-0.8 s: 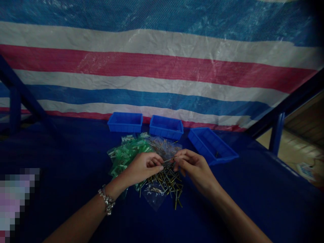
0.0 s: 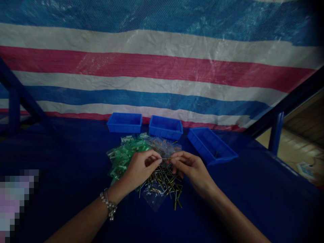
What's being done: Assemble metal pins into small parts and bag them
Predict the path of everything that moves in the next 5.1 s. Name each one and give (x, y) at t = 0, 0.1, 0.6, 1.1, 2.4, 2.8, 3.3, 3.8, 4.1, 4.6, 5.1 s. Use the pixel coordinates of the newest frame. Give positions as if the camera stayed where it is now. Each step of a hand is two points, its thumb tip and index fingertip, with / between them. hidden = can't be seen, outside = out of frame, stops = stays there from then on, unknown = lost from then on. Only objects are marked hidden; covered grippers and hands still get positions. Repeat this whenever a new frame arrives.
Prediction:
right hand: (172, 162)/(171, 159) (172, 161)/(171, 159) (171, 162)/(170, 161) (170, 162)/(171, 161) (172, 158)/(173, 167) (173, 155)/(173, 168) (170, 160)/(170, 166) (175, 160)/(174, 165) (210, 141)/(211, 149) (212, 146)/(214, 155) (203, 144)/(207, 149)

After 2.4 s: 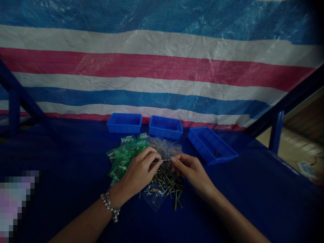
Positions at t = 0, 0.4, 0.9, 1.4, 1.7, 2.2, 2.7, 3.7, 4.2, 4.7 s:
left hand: (161, 162)/(162, 162) (160, 162)/(162, 162) (160, 162)/(161, 162) (160, 163)/(162, 156) (157, 163)/(161, 157) (156, 163)/(161, 159) (157, 164)/(161, 161) (162, 167)/(162, 164) stops
right hand: (172, 158)/(173, 167) (173, 155)/(173, 168) (170, 160)/(171, 166) (175, 160)/(174, 165) (210, 140)/(211, 149) (212, 146)/(214, 154) (203, 144)/(207, 149) (175, 169)/(175, 171) (169, 166)/(169, 168) (170, 164)/(171, 171)

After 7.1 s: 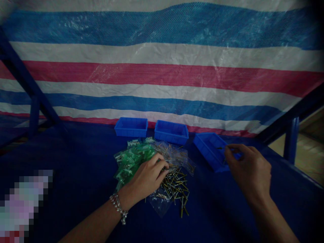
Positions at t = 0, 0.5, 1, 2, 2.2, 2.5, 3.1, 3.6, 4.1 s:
left hand: (168, 171)/(169, 170) (167, 170)/(168, 171) (159, 160)/(162, 159) (93, 161)/(84, 152) (150, 156)/(154, 147) (173, 178)/(178, 176) (172, 179)/(176, 180) (173, 180)/(176, 174) (172, 173)/(173, 176)
right hand: (227, 149)/(227, 149) (188, 165)/(184, 164) (179, 175)/(175, 176) (178, 175)/(175, 178) (178, 175)/(175, 176) (177, 175)/(174, 177) (179, 176)/(176, 179) (178, 168)/(179, 172) (181, 164)/(180, 167)

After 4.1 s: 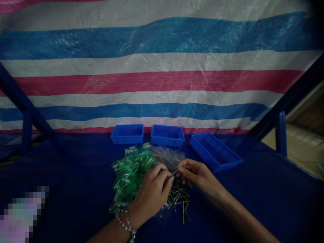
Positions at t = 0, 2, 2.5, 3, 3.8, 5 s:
left hand: (171, 178)/(173, 181) (172, 180)/(172, 183) (173, 180)/(173, 183) (170, 176)/(172, 178) (168, 171)/(169, 171) (167, 171)/(169, 170)

